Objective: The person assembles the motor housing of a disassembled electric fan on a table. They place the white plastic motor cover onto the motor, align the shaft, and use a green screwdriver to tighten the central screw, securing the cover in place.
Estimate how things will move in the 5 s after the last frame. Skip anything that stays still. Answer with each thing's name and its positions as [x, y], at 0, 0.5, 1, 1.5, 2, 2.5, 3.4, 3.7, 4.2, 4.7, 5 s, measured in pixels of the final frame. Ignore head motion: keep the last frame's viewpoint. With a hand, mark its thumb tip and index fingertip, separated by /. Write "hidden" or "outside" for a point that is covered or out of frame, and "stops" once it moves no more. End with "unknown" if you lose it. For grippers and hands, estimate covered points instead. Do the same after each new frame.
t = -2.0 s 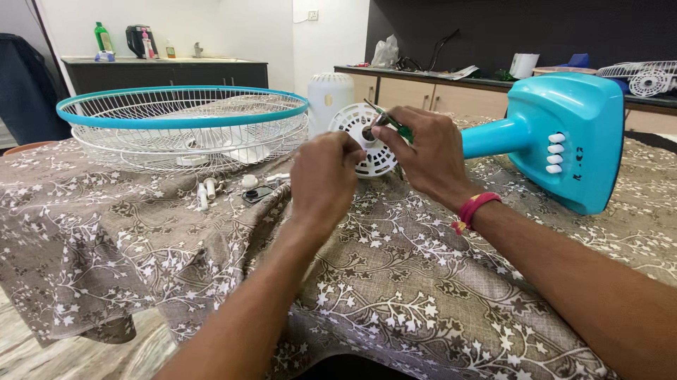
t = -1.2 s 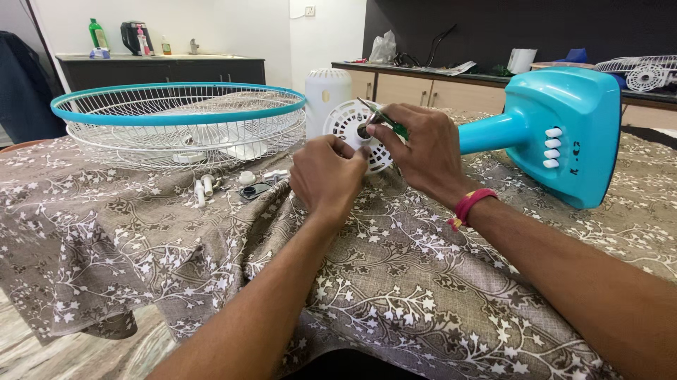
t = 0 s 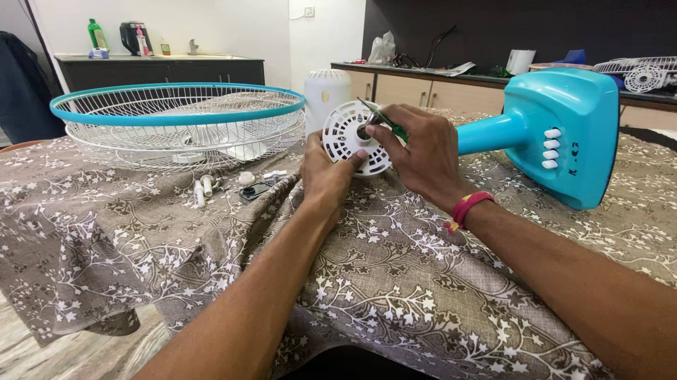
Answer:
green screwdriver: [387, 121] [387, 121] [386, 123] [386, 121] [385, 123] [383, 124] [386, 120] [387, 119] [417, 99] [399, 131] [402, 125]
round white slotted motor cover: [359, 137] [359, 137] [358, 137] [358, 137] [358, 138] [357, 140] [358, 137] [359, 137] [373, 131] [365, 131] [365, 131]
left hand: [363, 156]/[334, 138] [365, 156]/[334, 136] [363, 156]/[332, 136] [363, 158]/[336, 134] [361, 157]/[334, 136] [365, 154]/[331, 139] [364, 154]/[335, 133] [347, 140]/[333, 136] [361, 128]/[346, 145] [350, 126]/[344, 145] [346, 124]/[343, 145]
right hand: [368, 128]/[377, 123] [368, 128]/[376, 123] [367, 129]/[375, 125] [368, 128]/[376, 123] [366, 129]/[375, 123] [365, 131]/[374, 125] [368, 126]/[376, 122] [368, 125]/[376, 123] [394, 115]/[406, 108] [375, 150]/[376, 134] [379, 134]/[382, 130]

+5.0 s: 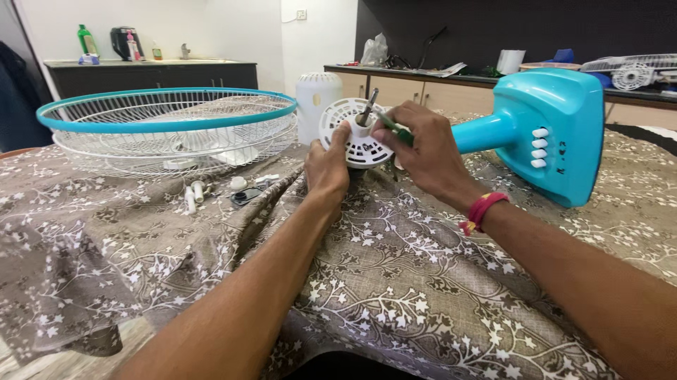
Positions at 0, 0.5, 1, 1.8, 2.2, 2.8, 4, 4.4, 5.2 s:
green screwdriver: [394, 127] [377, 140] [413, 107] [438, 108] [434, 107] [443, 107] [382, 140] [376, 144] [387, 141]
left hand: [339, 127]/[336, 147] [342, 126]/[337, 146] [342, 126]/[337, 149] [326, 123]/[333, 146] [325, 125]/[332, 144] [322, 125]/[332, 143] [326, 120]/[333, 146] stops
right hand: [371, 136]/[374, 132] [374, 145]/[379, 135] [403, 112]/[406, 118] [419, 111]/[415, 119] [416, 110]/[413, 119] [420, 110]/[413, 120] [365, 147]/[373, 142] [364, 147]/[370, 139] [361, 152]/[389, 144]

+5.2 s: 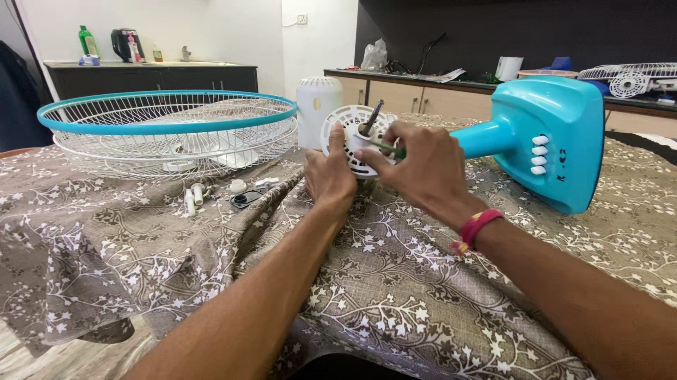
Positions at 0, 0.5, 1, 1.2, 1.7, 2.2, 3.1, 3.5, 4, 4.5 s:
green screwdriver: [387, 148] [414, 165] [424, 167] [424, 169] [423, 171] [428, 171] [424, 164] [424, 164] [422, 169] [422, 169]
round white slotted motor cover: [358, 139] [364, 144] [369, 148] stops
left hand: [331, 125]/[333, 148] [344, 135]/[341, 153] [353, 133]/[337, 155] stops
right hand: [361, 158]/[390, 150] [415, 169]/[417, 163] [425, 166]/[426, 164] [423, 170]/[426, 166] [422, 169]/[426, 167] [426, 175]/[432, 166] [421, 158]/[432, 161] [420, 160]/[431, 156] [421, 171]/[430, 158] [413, 155]/[428, 166]

